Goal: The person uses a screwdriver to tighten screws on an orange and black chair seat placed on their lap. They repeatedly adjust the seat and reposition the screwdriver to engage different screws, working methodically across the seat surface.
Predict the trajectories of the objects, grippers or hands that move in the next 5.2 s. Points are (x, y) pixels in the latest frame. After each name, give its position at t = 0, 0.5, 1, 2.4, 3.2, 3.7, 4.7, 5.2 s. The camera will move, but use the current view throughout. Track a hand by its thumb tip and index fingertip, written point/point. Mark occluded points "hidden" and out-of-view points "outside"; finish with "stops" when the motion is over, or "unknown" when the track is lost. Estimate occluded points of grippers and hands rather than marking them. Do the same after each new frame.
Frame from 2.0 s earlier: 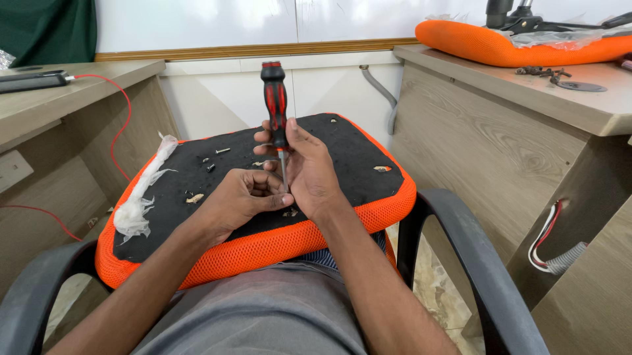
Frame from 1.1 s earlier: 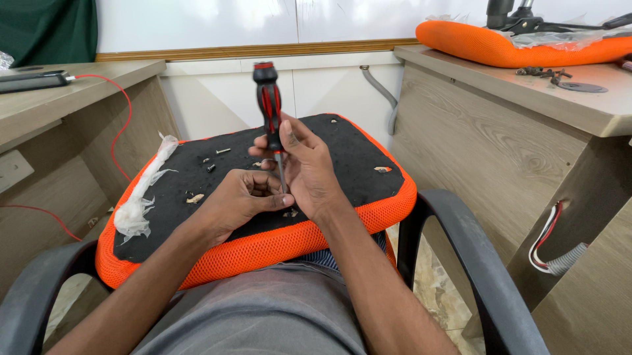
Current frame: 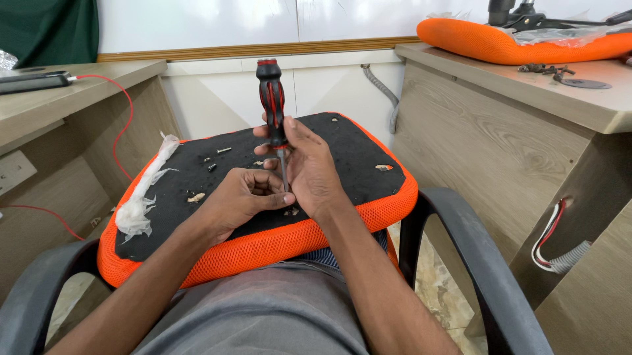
left hand: (291, 201)/(289, 200) (292, 201)/(289, 201) (292, 201)/(290, 200) (291, 200)/(290, 198) (291, 194)/(291, 199) stops
right hand: (288, 124)/(267, 123) (276, 128)/(270, 125) (278, 125)/(269, 122) (293, 119)/(266, 118) (287, 120)/(272, 123) (288, 120)/(267, 122) (289, 121)/(267, 120) (284, 124)/(267, 122)

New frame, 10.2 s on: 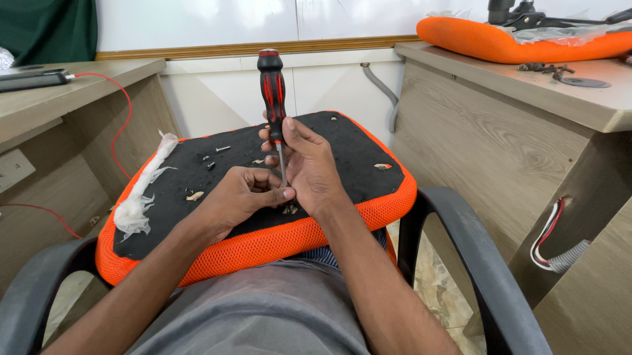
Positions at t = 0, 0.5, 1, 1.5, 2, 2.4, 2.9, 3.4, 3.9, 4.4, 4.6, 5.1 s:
left hand: (291, 195)/(290, 198) (292, 196)/(291, 199) (292, 196)/(291, 199) (292, 195)/(291, 199) (277, 167)/(284, 196) (285, 178)/(285, 201) (286, 214)/(286, 201) (288, 193)/(289, 199) (287, 194)/(290, 198) (281, 185)/(289, 188) stops

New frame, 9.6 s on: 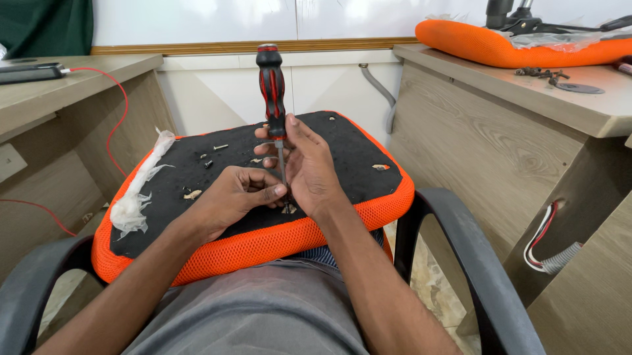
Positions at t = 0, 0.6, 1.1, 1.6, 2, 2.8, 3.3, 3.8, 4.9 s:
left hand: (283, 190)/(286, 197) (283, 189)/(288, 197) (285, 192)/(287, 199) (285, 210)/(284, 200) stops
right hand: (290, 119)/(271, 124) (306, 114)/(266, 117) (287, 124)/(278, 125) (283, 122)/(264, 118) (294, 119)/(269, 118) (282, 124)/(267, 113) (283, 123)/(266, 114) (285, 122)/(269, 119) (298, 116)/(267, 118)

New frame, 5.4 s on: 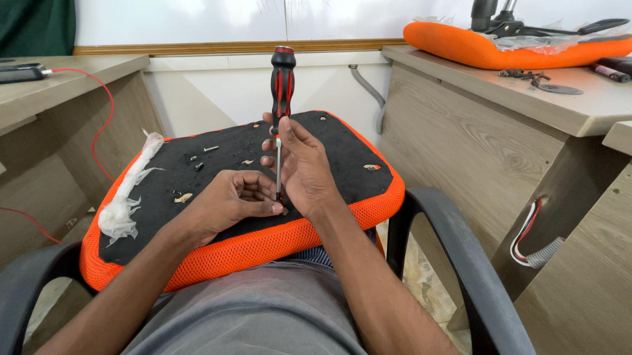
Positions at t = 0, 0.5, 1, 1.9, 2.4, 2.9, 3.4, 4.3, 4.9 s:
red and black screwdriver: (280, 108) (278, 108) (273, 107) (280, 108) (279, 107) (276, 107) (268, 107) (271, 107) (261, 105)
left hand: (277, 210)/(276, 200) (278, 210)/(276, 200) (278, 209)/(275, 201) (278, 208)/(277, 201) (277, 199)/(278, 198) (278, 193)/(280, 194) (278, 192)/(281, 193) (285, 187)/(283, 189) (277, 186)/(278, 185)
right hand: (286, 120)/(270, 121) (290, 118)/(265, 118) (286, 124)/(273, 125) (291, 119)/(265, 117) (290, 119)/(265, 114) (283, 121)/(260, 119) (280, 122)/(258, 124) (261, 121)/(267, 126) (249, 117)/(261, 116)

